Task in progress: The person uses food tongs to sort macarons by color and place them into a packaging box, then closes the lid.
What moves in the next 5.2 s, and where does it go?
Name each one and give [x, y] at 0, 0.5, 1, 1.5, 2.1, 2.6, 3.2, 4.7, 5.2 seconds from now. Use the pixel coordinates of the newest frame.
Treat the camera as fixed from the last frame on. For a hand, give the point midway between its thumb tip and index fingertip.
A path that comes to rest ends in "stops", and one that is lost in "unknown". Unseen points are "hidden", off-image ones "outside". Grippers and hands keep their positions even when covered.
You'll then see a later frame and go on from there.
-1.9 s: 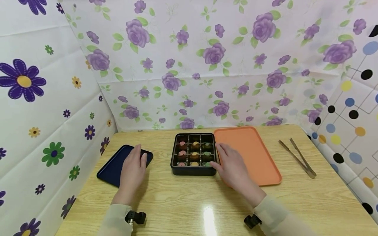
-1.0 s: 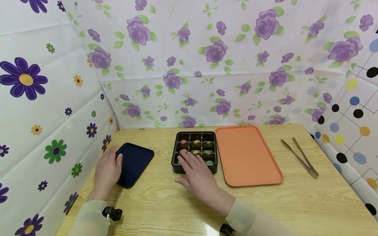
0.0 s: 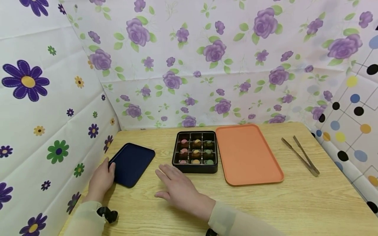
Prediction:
dark blue square box lid: [128, 165] [130, 165] [134, 165] [141, 163] [144, 162] [143, 162] [147, 148] [194, 128] [198, 130]
left hand: [111, 158] [111, 161] [114, 160] [120, 159] [125, 159] [124, 158] [126, 146] [177, 137] [177, 135]
right hand: [155, 179] [148, 185] [148, 184] [148, 181] [150, 178] [148, 178] [153, 166] [213, 132] [217, 131]

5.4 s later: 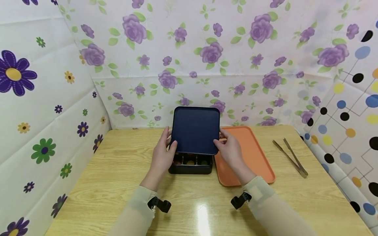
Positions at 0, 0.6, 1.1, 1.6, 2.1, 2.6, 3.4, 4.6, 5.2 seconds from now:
dark blue square box lid: [196, 130] [196, 127] [196, 130] [194, 133] [194, 138] [195, 137] [196, 137] [190, 145] [190, 147]
left hand: [171, 133] [168, 124] [167, 124] [166, 124] [170, 129] [170, 130] [173, 133] [174, 146] [173, 147]
right hand: [214, 133] [214, 134] [213, 135] [212, 136] [211, 137] [214, 132] [212, 129] [201, 138] [201, 140]

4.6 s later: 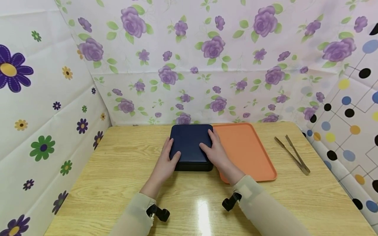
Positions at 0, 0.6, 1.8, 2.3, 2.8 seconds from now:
left hand: [174, 143] [173, 144] [174, 130] stops

